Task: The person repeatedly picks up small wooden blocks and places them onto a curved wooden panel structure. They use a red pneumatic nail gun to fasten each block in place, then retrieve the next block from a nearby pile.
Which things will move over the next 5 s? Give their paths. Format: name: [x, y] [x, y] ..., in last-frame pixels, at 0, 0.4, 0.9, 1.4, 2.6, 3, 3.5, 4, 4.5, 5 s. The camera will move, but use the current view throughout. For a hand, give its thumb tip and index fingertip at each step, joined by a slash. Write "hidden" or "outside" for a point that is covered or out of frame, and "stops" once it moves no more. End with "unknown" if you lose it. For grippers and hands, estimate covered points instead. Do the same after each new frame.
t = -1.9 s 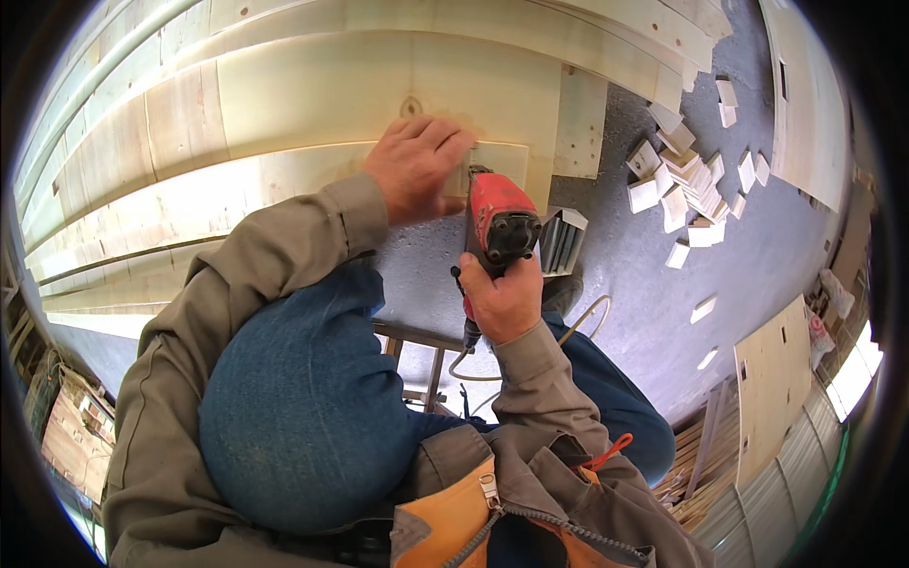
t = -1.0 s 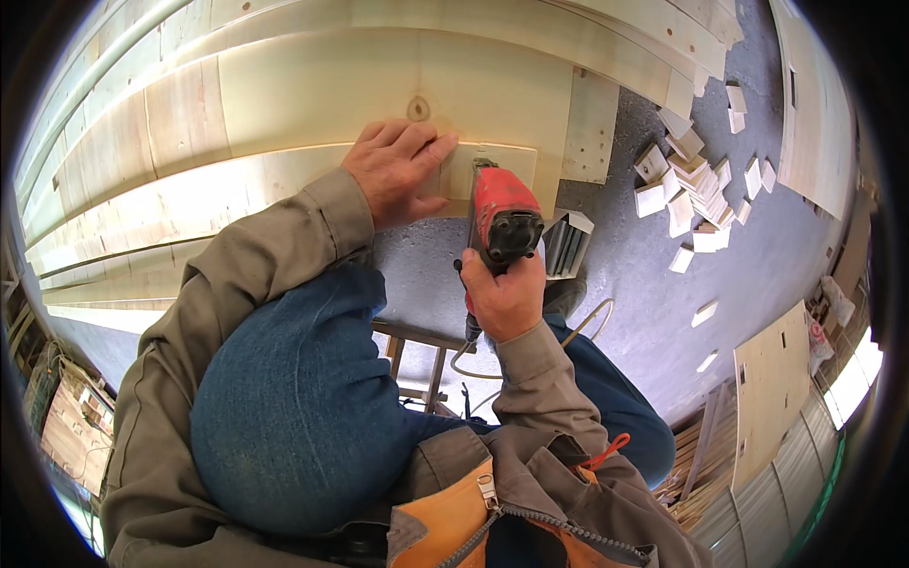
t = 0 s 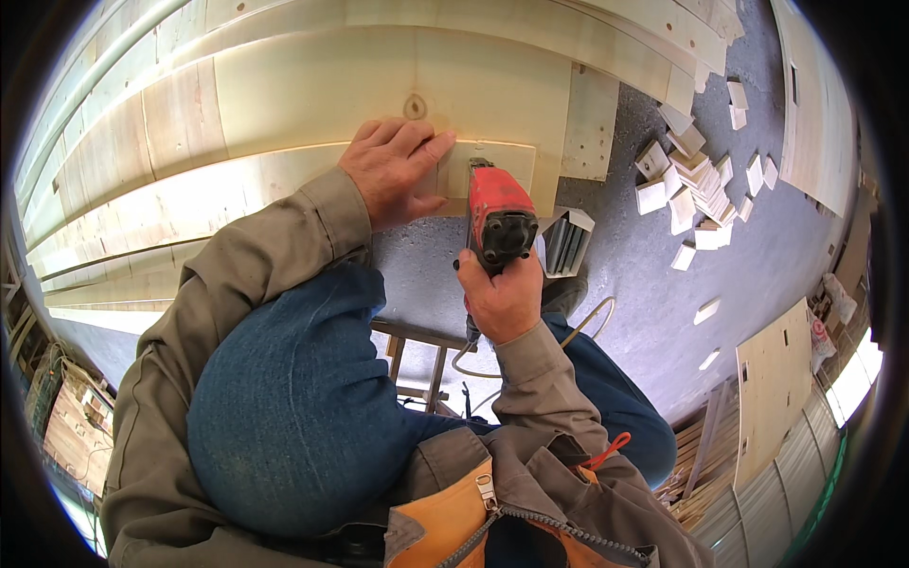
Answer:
red pneumatic nail gun: [500, 222] [499, 225] [496, 240] [495, 237] [496, 248] [491, 251] [497, 253] [498, 260] [493, 247] [493, 242]
right hand: [461, 263]/[470, 233] [462, 267]/[471, 236] [459, 281]/[468, 252] [459, 277]/[468, 247] [461, 288]/[469, 259] [457, 288]/[466, 260] [457, 291]/[469, 262] [461, 295]/[472, 266] [455, 284]/[464, 257] [457, 281]/[467, 253]

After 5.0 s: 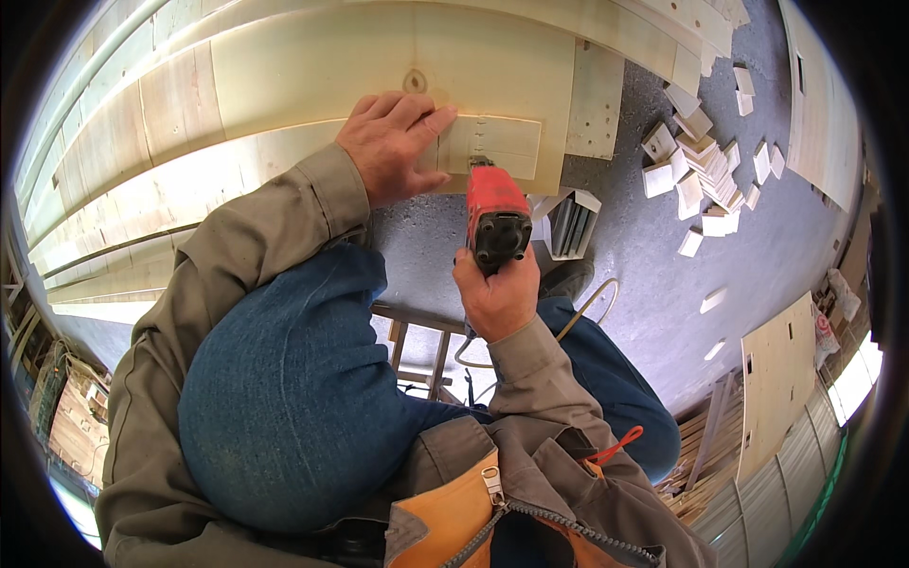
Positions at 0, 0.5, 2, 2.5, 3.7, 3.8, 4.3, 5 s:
red pneumatic nail gun: [497, 220] [511, 238] [560, 268] [560, 254] [504, 141] [505, 142] stops
long wooden plank with end block: [259, 162] [256, 164] [211, 145] [242, 106] [244, 107] [245, 108] stops
left hand: [433, 175]/[452, 110] [432, 174]/[452, 109] [370, 112]/[373, 95] [381, 115]/[403, 79] [391, 125]/[419, 85] stops
right hand: [459, 261]/[469, 231] [472, 276]/[486, 249] [528, 291]/[538, 263] [522, 287]/[531, 252] [459, 184]/[476, 153] stops

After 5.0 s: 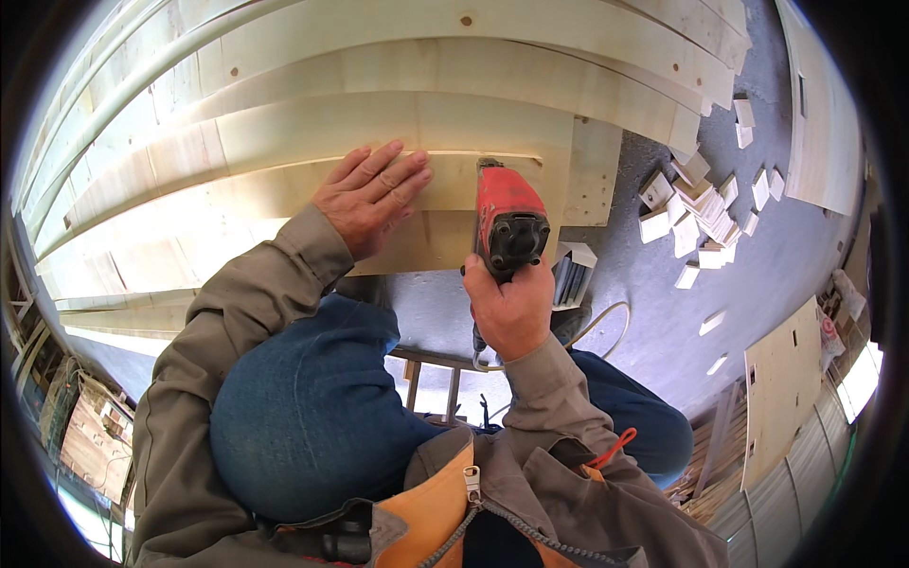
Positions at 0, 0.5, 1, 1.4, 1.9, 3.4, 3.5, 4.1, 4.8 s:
red pneumatic nail gun: [510, 223] [509, 224] [501, 223] [504, 235] [501, 235] [501, 246] stops

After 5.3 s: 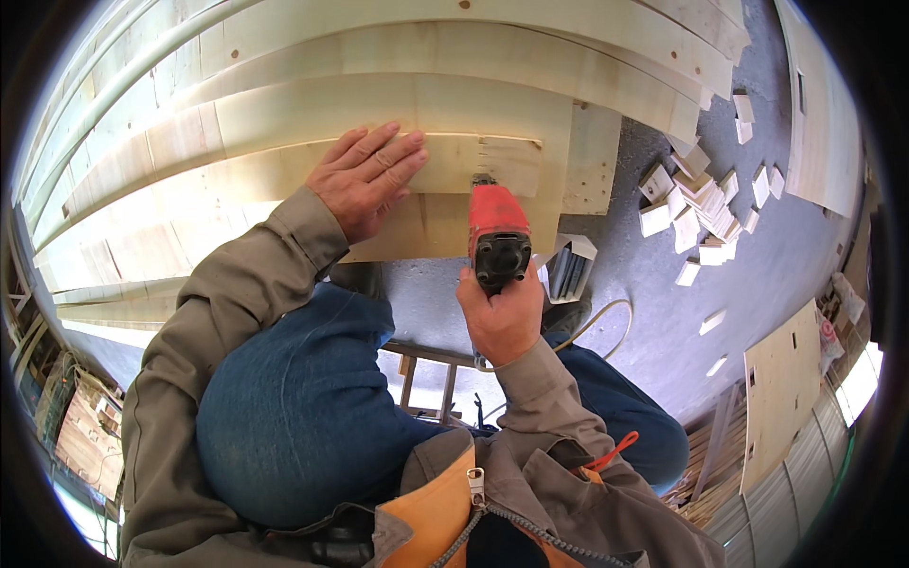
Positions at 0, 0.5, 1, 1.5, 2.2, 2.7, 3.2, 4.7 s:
red pneumatic nail gun: [498, 239] [496, 241] [500, 246] [494, 252] [497, 272] [639, 312] [658, 322] [623, 279]
long wooden plank with end block: [266, 176] [268, 175] [269, 175] [270, 175] [267, 176] [257, 180] [270, 163] [156, 243]
right hand: [465, 283]/[483, 237] [462, 283]/[479, 241] [463, 288]/[477, 252] [461, 294]/[479, 252] [464, 314]/[478, 278] [616, 319]/[624, 304] [670, 312]/[668, 298] [682, 302]/[752, 273]

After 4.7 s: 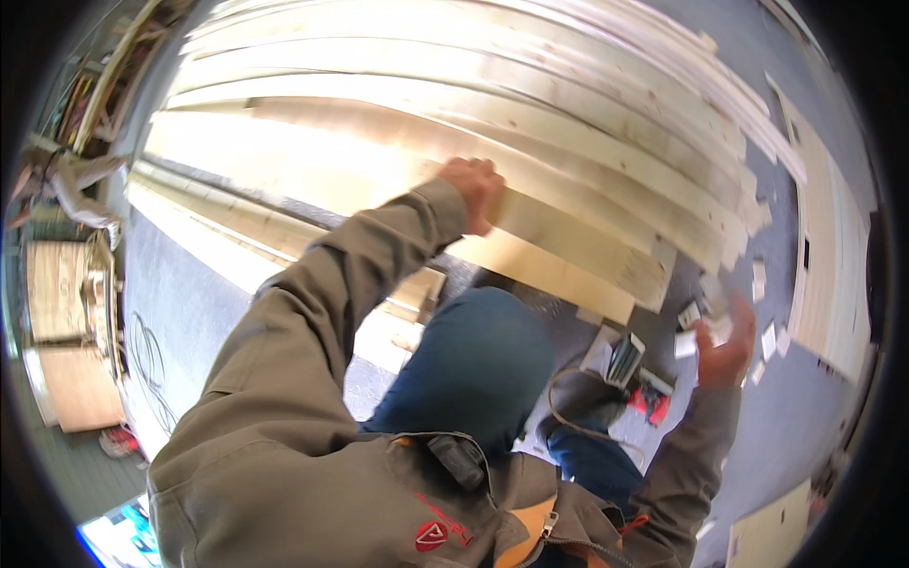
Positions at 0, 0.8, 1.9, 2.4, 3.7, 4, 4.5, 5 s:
long wooden plank with end block: [405, 173] [229, 204] [178, 250] [218, 274] [297, 234] [309, 171] stops
left hand: [487, 222]/[497, 190] [291, 191]/[297, 178] [241, 194]/[248, 194] [282, 224]/[297, 226] [335, 239]/[337, 242] [335, 261]/[334, 264] [379, 307]/[380, 305] [379, 264]/[379, 260]
right hand: [704, 326]/[737, 290] [640, 346]/[661, 250] [410, 299]/[419, 235] [373, 297]/[384, 244] [450, 249]/[476, 200] [444, 232]/[470, 186] [700, 378]/[731, 356] [635, 445]/[664, 426]

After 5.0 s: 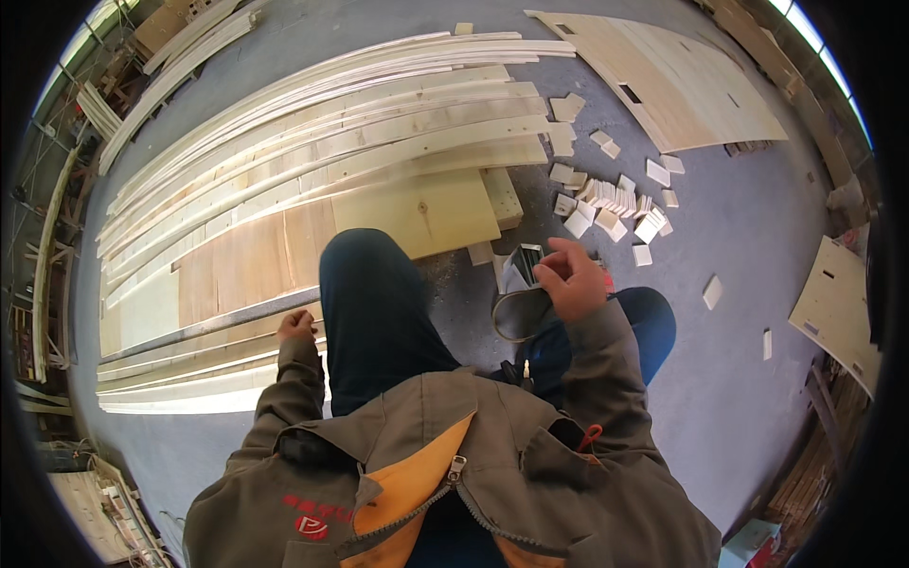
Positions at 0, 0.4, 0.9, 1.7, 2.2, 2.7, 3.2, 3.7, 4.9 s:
long knotty wooden plank: [313, 177] [313, 177] [358, 176] [360, 245] [319, 274] [327, 278] [300, 272] [320, 271] [339, 281]
left hand: [308, 313]/[307, 312] [294, 216]/[282, 212] [367, 179]/[372, 151] [375, 235]/[385, 222] [390, 266]/[397, 247] [384, 265]/[388, 246] [328, 271]/[339, 244] [392, 260]/[388, 225] [363, 271]/[364, 239]
right hand: [537, 267]/[549, 241] [532, 291]/[543, 262] [533, 309]/[543, 290] [617, 203]/[631, 188] [615, 252]/[633, 247] [608, 256]/[626, 244] [555, 228]/[568, 220] [519, 232]/[522, 221] [575, 252]/[595, 245]

